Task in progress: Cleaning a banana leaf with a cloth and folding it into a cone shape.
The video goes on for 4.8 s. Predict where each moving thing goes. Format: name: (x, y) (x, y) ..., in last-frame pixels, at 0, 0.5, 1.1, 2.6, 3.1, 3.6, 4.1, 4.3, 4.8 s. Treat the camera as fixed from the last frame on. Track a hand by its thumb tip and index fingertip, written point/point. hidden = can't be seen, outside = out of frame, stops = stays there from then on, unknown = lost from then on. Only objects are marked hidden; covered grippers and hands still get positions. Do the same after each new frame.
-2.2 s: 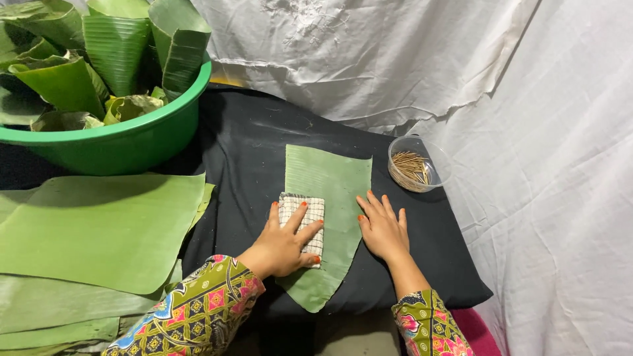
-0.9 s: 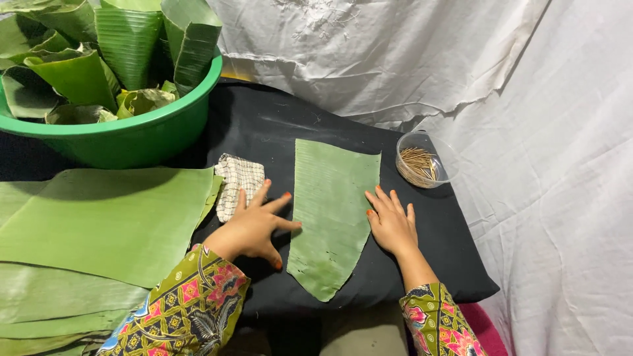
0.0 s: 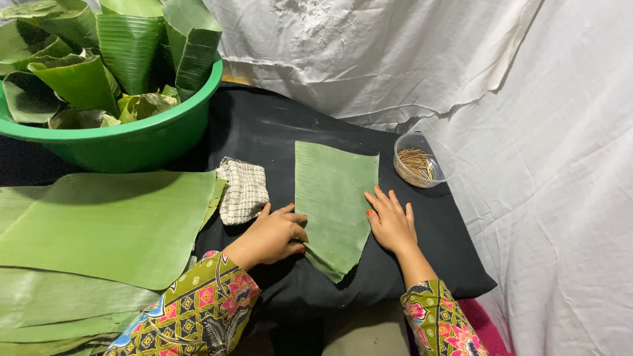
white checkered cloth: (242, 190) (242, 190) (242, 190) (242, 190) (242, 190) (237, 186) (239, 180) (243, 176) (314, 215)
left hand: (302, 251)/(306, 244) (294, 224)/(302, 219) (298, 232)/(302, 220) (291, 227)/(291, 204) (289, 218)/(287, 205) (282, 211)/(277, 190) (246, 205)/(259, 181) (252, 192)/(261, 168) (313, 230)/(318, 203)
right hand: (372, 211)/(367, 194) (364, 217)/(361, 197) (353, 235)/(343, 230) (372, 134)/(373, 138) (346, 202)/(347, 182) (344, 218)/(352, 195) (345, 220)/(353, 196) (345, 220)/(353, 197) (351, 216)/(353, 196)

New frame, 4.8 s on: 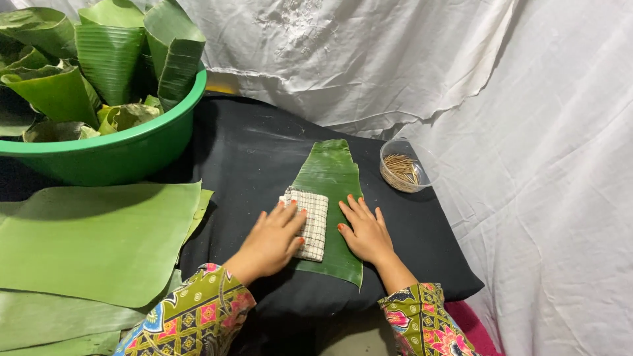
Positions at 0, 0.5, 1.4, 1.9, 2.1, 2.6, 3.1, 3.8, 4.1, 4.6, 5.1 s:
white checkered cloth: (303, 224) (304, 223) (287, 210) (324, 215) (323, 214) (288, 210) (300, 213) (284, 208) (288, 208) (305, 206) (296, 203)
left hand: (302, 240)/(306, 212) (311, 244)/(306, 214) (311, 220)/(297, 197) (349, 227)/(333, 200) (348, 227)/(332, 201) (314, 220)/(296, 196) (325, 225)/(309, 200) (310, 217)/(293, 194) (313, 217)/(296, 194) (329, 216)/(316, 192) (321, 213)/(306, 190)
right hand: (340, 224)/(342, 204) (352, 216)/(342, 200) (358, 216)/(351, 194) (360, 216)/(353, 206) (361, 216)/(354, 206) (357, 214)/(350, 206) (342, 218)/(347, 199) stops

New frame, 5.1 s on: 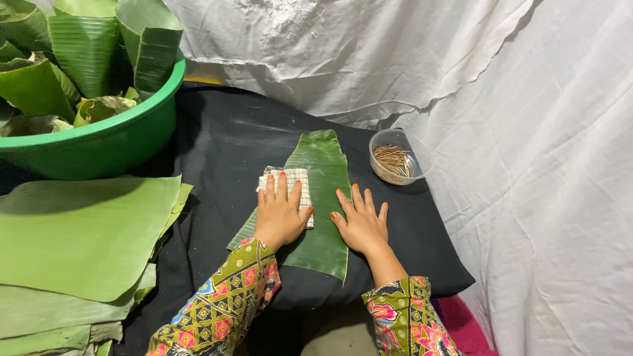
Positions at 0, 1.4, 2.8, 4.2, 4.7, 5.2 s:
white checkered cloth: (286, 198) (309, 215) (290, 218) (295, 222) (286, 218) (286, 218)
left hand: (311, 208)/(297, 184) (333, 229)/(320, 202) (315, 230)/(302, 202) (321, 235)/(307, 207) (290, 225)/(276, 190) (262, 233)/(253, 205)

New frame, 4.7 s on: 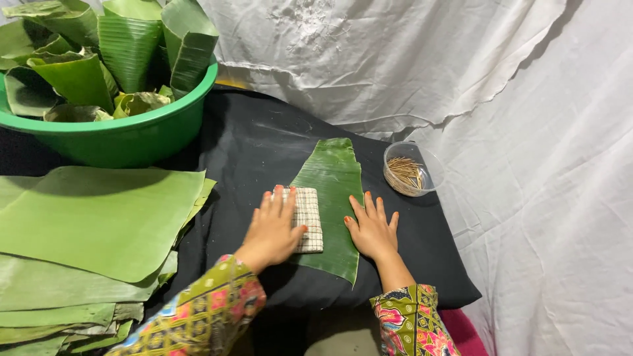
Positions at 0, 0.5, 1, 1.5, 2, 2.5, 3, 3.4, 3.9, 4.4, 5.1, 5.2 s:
white checkered cloth: (299, 219) (299, 219) (299, 216) (350, 201) (319, 196) (350, 180) (334, 176) (339, 167) (342, 166) (340, 176) (314, 193) (311, 195)
left hand: (304, 225)/(292, 191) (275, 231)/(267, 204) (274, 230)/(268, 204) (273, 230)/(273, 205) stops
right hand: (348, 216)/(354, 199) (348, 216)/(354, 198) (277, 221)/(280, 199) (331, 205)/(334, 186) (301, 202)/(299, 183) (334, 184)/(334, 168) (315, 179)/(316, 163) (323, 169)/(324, 154) (324, 167)/(327, 152) (323, 181)/(324, 164) (295, 199)/(298, 179) (293, 202)/(296, 181)

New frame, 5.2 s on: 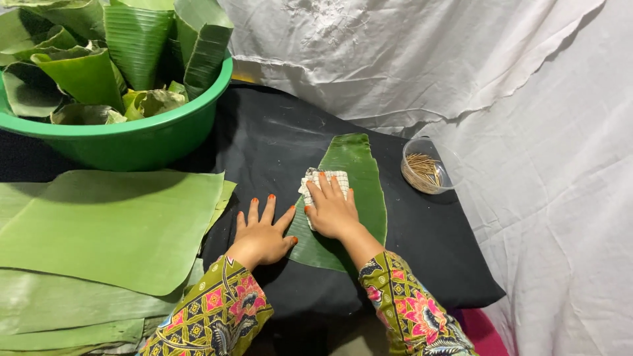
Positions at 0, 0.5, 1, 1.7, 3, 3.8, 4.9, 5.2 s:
white checkered cloth: (324, 198) (371, 210) (325, 216) (367, 225) (376, 237) (448, 240) stops
left hand: (292, 236)/(289, 209) (295, 235)/(291, 209) (294, 234)/(291, 208) (293, 234)/(292, 210) (292, 237)/(292, 210) (279, 263)/(290, 228) (287, 240)/(292, 235) (289, 235)/(295, 232)
right hand: (309, 207)/(310, 184) (356, 216)/(358, 194) (306, 228)/(307, 203) (347, 234)/(352, 211) (370, 245)/(360, 226) (434, 245)/(431, 228) (361, 289)/(362, 257) (371, 265)/(367, 254)

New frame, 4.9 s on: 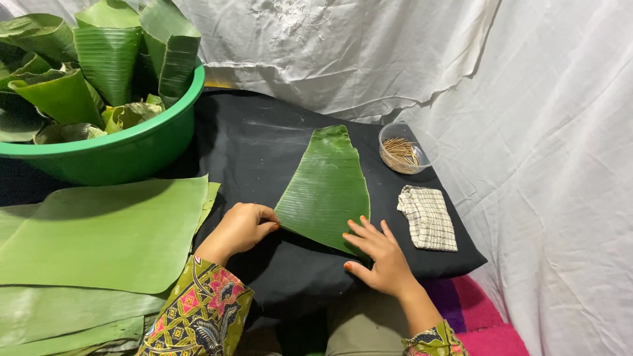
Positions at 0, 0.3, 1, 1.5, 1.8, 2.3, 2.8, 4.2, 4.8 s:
tapered banana leaf piece: (325, 193) (326, 189) (328, 180) (332, 196) (327, 194) (317, 213) (316, 217) (312, 201) (308, 193)
left hand: (270, 229)/(275, 225) (272, 224)/(278, 221) (267, 203)/(276, 200) (255, 188)/(265, 181) (235, 147)/(239, 131) (264, 175)/(252, 155) (270, 181)/(266, 168) (273, 189)/(269, 169) (272, 203)/(263, 183)
right hand: (346, 267)/(344, 237) (354, 245)/(349, 234) (375, 219)/(368, 214) (392, 194)/(388, 192) (402, 161)/(402, 155) (352, 144)/(351, 146) (343, 156)/(342, 156) (354, 155)/(353, 148) (362, 159)/(359, 148)

